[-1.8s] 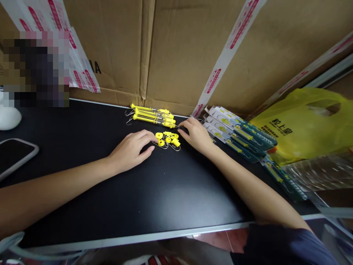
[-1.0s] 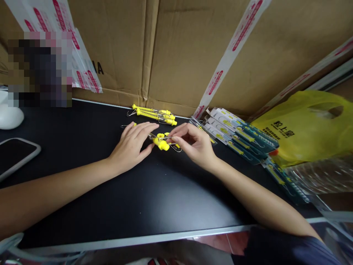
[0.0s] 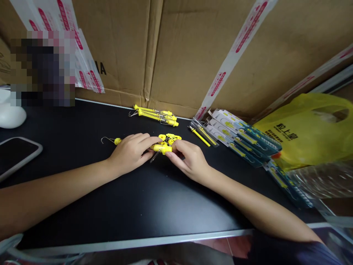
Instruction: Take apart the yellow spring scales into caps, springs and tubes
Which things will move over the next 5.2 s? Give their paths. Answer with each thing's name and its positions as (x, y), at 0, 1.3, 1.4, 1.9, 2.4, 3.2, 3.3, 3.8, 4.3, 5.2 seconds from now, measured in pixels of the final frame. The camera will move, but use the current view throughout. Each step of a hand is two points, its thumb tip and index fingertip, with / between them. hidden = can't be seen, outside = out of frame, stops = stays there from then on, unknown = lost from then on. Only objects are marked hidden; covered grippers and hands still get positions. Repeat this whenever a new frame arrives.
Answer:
yellow cylindrical sleeve cap: (158, 148) (161, 149) (161, 149) (162, 149) (162, 150) (162, 151) stops
left hand: (151, 149)/(160, 141) (158, 153)/(163, 142) (158, 153)/(163, 141) (158, 153)/(163, 142) (158, 154)/(163, 143) (158, 155)/(164, 144) (158, 155)/(164, 144) (158, 155)/(164, 145) stops
right hand: (167, 152)/(175, 156) (169, 147)/(172, 151) (169, 148)/(172, 150) (170, 147)/(174, 153) (171, 151)/(173, 151) (170, 153)/(171, 148) (171, 149)/(173, 151) (170, 155)/(174, 152) (170, 153)/(173, 156) (170, 157)/(175, 156)

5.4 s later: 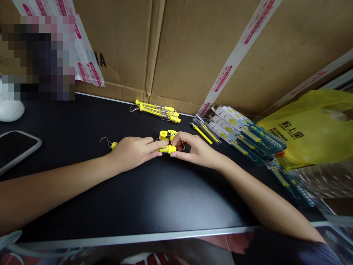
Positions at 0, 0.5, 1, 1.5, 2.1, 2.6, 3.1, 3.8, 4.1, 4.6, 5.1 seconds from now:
right hand: (172, 156)/(175, 150) (173, 152)/(175, 150) (173, 149)/(175, 153) (171, 156)/(173, 147) (172, 155)/(173, 146) (172, 157)/(174, 147) (171, 153)/(175, 151) (172, 155)/(174, 148) (173, 147)/(175, 152) (171, 158)/(174, 147) (173, 155)/(176, 149)

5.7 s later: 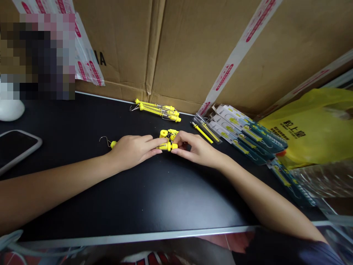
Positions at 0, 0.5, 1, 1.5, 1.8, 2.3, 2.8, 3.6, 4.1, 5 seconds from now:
yellow spring scale with clear tube and hook: (141, 146) (141, 147) (141, 146) (141, 146) (141, 146) (141, 146) (142, 138) (141, 140) stops
small yellow screw cap: (175, 146) (174, 147) (175, 147) (181, 133) (188, 134) (181, 137) hidden hidden hidden hidden
yellow ring cap with wire hanger: (169, 146) (169, 147) (169, 146) (169, 146) (169, 146) (168, 146) (169, 138) stops
yellow cylindrical sleeve cap: (164, 147) (164, 147) (164, 147) (163, 147) (163, 147) (162, 146) (163, 138) stops
left hand: (160, 151)/(165, 140) (160, 151)/(166, 141) (159, 151)/(166, 140) (160, 151)/(166, 140) (160, 152)/(166, 140) (161, 151)/(165, 139) (159, 148)/(163, 132) (155, 142)/(162, 132) (158, 147)/(164, 136) (158, 146)/(164, 134)
right hand: (173, 152)/(176, 149) (174, 147)/(175, 151) (174, 151)/(177, 148) (179, 137)/(182, 133) (191, 137)/(189, 134) (187, 140)/(184, 134) (177, 138)/(179, 147) (164, 154)/(163, 153) (167, 159)/(166, 159) (172, 147)/(174, 152)

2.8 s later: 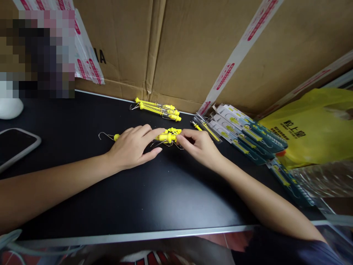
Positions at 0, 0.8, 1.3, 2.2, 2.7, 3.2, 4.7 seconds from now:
yellow spring scale with clear tube and hook: (142, 138) (141, 140) (139, 142) (140, 142) (142, 148) (142, 151) (137, 150)
yellow ring cap with wire hanger: (169, 138) (168, 137) (167, 140) (169, 139) (172, 148) (171, 152) (169, 152)
yellow cylindrical sleeve cap: (163, 138) (163, 138) (162, 141) (162, 140) (165, 148) (164, 152) (165, 153)
left hand: (159, 147)/(163, 131) (155, 142)/(162, 131) (158, 146)/(164, 136) (158, 145)/(164, 133) (160, 152)/(166, 140) (163, 154)/(165, 145) (161, 155)/(171, 143)
right hand: (177, 137)/(179, 147) (164, 153)/(163, 153) (167, 158)/(166, 159) (172, 147)/(174, 152) (170, 151)/(169, 147) (169, 152)/(166, 150) (167, 150)/(163, 152)

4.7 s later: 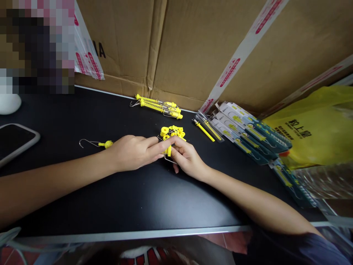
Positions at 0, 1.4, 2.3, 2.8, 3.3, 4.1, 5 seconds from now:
yellow spring scale with clear tube and hook: (137, 148) (135, 147) (137, 149) (136, 145) (131, 141) (130, 137) (134, 140)
yellow ring cap with wire hanger: (169, 151) (167, 151) (169, 148) (170, 145) (163, 142) (162, 135) (165, 137)
yellow cylindrical sleeve cap: (165, 152) hidden (166, 149) (164, 146) (157, 143) (156, 135) (159, 138)
left hand: (162, 154)/(172, 141) (161, 153)/(162, 146) (163, 151)/(167, 143) (165, 150)/(165, 141) (158, 146)/(157, 138) (152, 138)/(156, 128) (152, 141)/(158, 132)
right hand: (168, 148)/(163, 150) (161, 154)/(165, 156) (166, 150)/(164, 152) (169, 147)/(163, 151) (169, 148)/(167, 143) (159, 173)/(152, 164) (167, 151)/(162, 143)

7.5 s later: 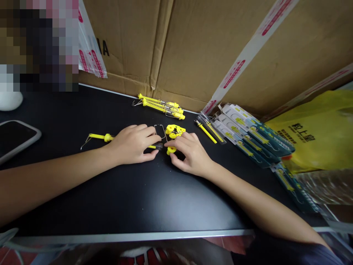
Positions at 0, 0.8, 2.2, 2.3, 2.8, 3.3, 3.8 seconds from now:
yellow spring scale with clear tube and hook: (133, 142) (126, 146) (131, 148) stops
yellow ring cap with wire hanger: (174, 149) (177, 143) (175, 143) (174, 144) (175, 143) (176, 129) hidden
yellow cylindrical sleeve cap: (170, 150) (172, 146) (170, 146) (169, 146) (170, 145) (171, 129) hidden
left hand: (156, 149)/(159, 141) (165, 179)/(162, 173) (166, 156)/(159, 149) (165, 152)/(158, 145) (162, 148)/(160, 146) stops
right hand: (172, 153)/(166, 147) (176, 144)/(171, 140) (173, 146)/(171, 142) (172, 146)/(170, 142) (172, 146)/(171, 141) (172, 132)/(171, 125) (158, 126)/(155, 117)

